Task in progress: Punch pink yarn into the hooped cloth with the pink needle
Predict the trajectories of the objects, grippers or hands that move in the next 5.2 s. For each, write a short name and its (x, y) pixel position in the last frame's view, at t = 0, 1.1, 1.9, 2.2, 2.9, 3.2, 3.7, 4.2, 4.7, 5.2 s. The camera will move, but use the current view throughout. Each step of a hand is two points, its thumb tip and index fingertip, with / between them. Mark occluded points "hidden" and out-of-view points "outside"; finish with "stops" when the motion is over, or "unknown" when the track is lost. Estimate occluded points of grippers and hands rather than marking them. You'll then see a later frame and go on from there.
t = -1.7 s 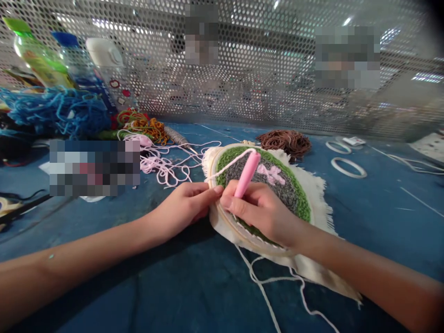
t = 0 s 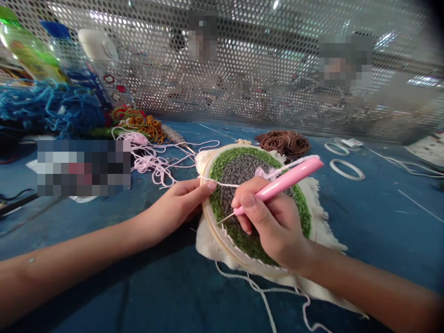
pink punch needle: (276, 187) (217, 198) (268, 189) (228, 185) (258, 193) (251, 175) (217, 185) (263, 186) (226, 196) (260, 199)
embroidery hoop with stitched cloth: (257, 205) (259, 205) (261, 206) (260, 206) (258, 207) (256, 212) (260, 215) (257, 217) (256, 217) (253, 225)
right hand: (242, 202)/(235, 213) (205, 223)/(212, 236) (224, 206)/(223, 220) (206, 214)/(211, 227) (220, 208)/(217, 215) (227, 184)/(224, 199) (200, 211)/(214, 227) (229, 197)/(226, 213) (197, 222)/(211, 238) (224, 215)/(222, 229)

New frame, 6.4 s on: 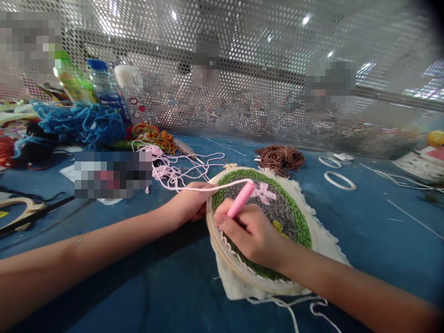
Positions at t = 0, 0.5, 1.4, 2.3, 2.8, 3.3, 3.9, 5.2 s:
pink punch needle: (239, 201) (261, 203) (252, 195) (259, 193) (224, 200) (262, 196) (207, 222) (212, 210)
embroidery hoop with stitched cloth: (260, 225) (262, 226) (266, 230) (263, 233) (267, 237) (266, 238) (269, 236) (272, 240)
left hand: (221, 187)/(213, 200) (220, 186)/(214, 200) (221, 184)/(214, 199) (219, 190)/(208, 196) (223, 194)/(212, 203) (225, 192)/(216, 204) (226, 197)/(213, 207) (229, 199)/(214, 210)
right hand: (216, 221)/(221, 234) (230, 214)/(229, 221) (229, 212)/(232, 226) (235, 208)/(230, 218) (210, 224)/(221, 239) (236, 215)/(233, 224) (205, 241)/(217, 250) (208, 229)/(221, 240)

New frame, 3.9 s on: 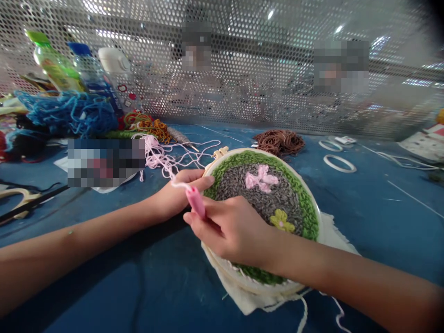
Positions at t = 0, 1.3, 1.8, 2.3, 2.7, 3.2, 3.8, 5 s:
pink punch needle: (196, 203) (201, 192) (234, 176) (241, 179) (200, 210) (236, 173) (231, 205) (239, 167)
embroidery hoop with stitched cloth: (260, 216) (263, 220) (261, 230) (260, 230) (260, 230) (259, 233) (261, 231) (264, 238)
left hand: (218, 180)/(205, 191) (221, 182)/(207, 193) (219, 177)/(211, 185) stops
right hand: (193, 220)/(206, 229) (196, 209)/(210, 219) (213, 197)/(217, 210) (209, 205)/(219, 218) (192, 225)/(207, 234) (216, 186)/(215, 202) (201, 215)/(205, 222) (220, 175)/(219, 194)

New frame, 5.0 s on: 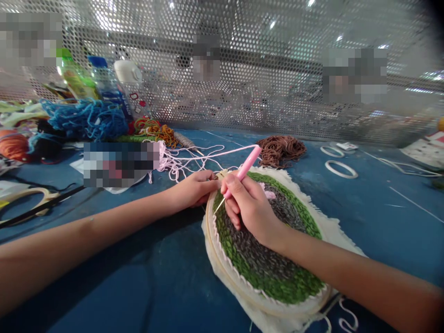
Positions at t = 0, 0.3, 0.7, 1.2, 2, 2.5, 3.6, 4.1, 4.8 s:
pink punch needle: (243, 170) (246, 176) (228, 179) (248, 167) (235, 172) (249, 171) (250, 176) (182, 201) (236, 168)
right hand: (227, 178)/(225, 195) (220, 190)/(220, 201) (208, 197)/(217, 212) (230, 174)/(227, 191) (217, 185)/(219, 202) (228, 180)/(224, 193) (220, 190)/(223, 203) (197, 206)/(199, 204) (219, 184)/(221, 199)

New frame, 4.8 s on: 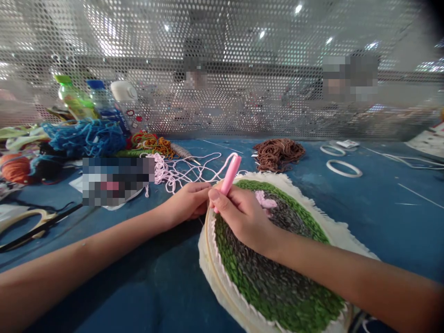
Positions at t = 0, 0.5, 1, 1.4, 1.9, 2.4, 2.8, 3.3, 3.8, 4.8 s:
pink punch needle: (228, 179) (239, 170) (208, 188) (224, 185) (229, 182) (204, 205) (233, 182) (231, 183) (212, 198) (206, 197)
embroidery hoop with stitched cloth: (275, 254) (276, 258) (276, 259) (284, 267) (283, 271) (283, 271) (280, 269) (281, 273) stops
left hand: (219, 193)/(215, 202) (220, 187)/(213, 201) (219, 198)/(212, 203) (219, 200)/(214, 213) (225, 210)/(218, 209) (220, 208)/(215, 208) (222, 208)/(215, 207) (219, 206)/(215, 208) (215, 209)/(214, 211) (215, 213)/(213, 215)
right hand: (211, 197)/(215, 212) (220, 181)/(221, 195) (200, 206)/(209, 220) (208, 200)/(217, 218) (215, 193)/(219, 212) (197, 228)/(216, 242) (219, 191)/(220, 210) (214, 196)/(218, 216) (202, 216)/(214, 232) (200, 216)/(210, 228)

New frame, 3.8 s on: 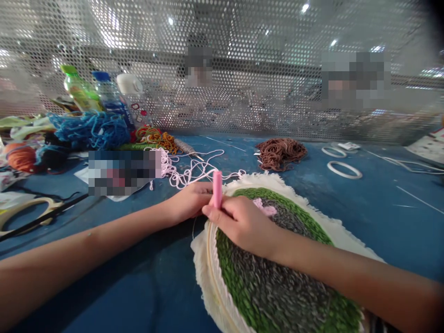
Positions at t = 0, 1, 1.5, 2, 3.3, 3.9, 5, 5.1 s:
pink punch needle: (217, 191) (212, 190) (241, 171) (238, 169) (228, 174) (224, 174) (232, 170) (248, 165)
embroidery hoop with stitched cloth: (281, 265) (284, 266) (283, 267) (279, 261) (275, 221) stops
left hand: (219, 203)/(217, 205) (219, 207)/(217, 208) (227, 196)/(221, 203) (228, 192)/(220, 200) (221, 193)/(218, 203) (221, 194)/(217, 206) (223, 191)/(218, 205) (223, 190)/(218, 204)
right hand: (207, 208)/(218, 224) (206, 208)/(214, 220) (227, 179)/(227, 196) (223, 181)/(224, 197) (219, 192)/(225, 203) (216, 193)/(221, 203) (220, 183)/(226, 198) (229, 177)/(231, 193)

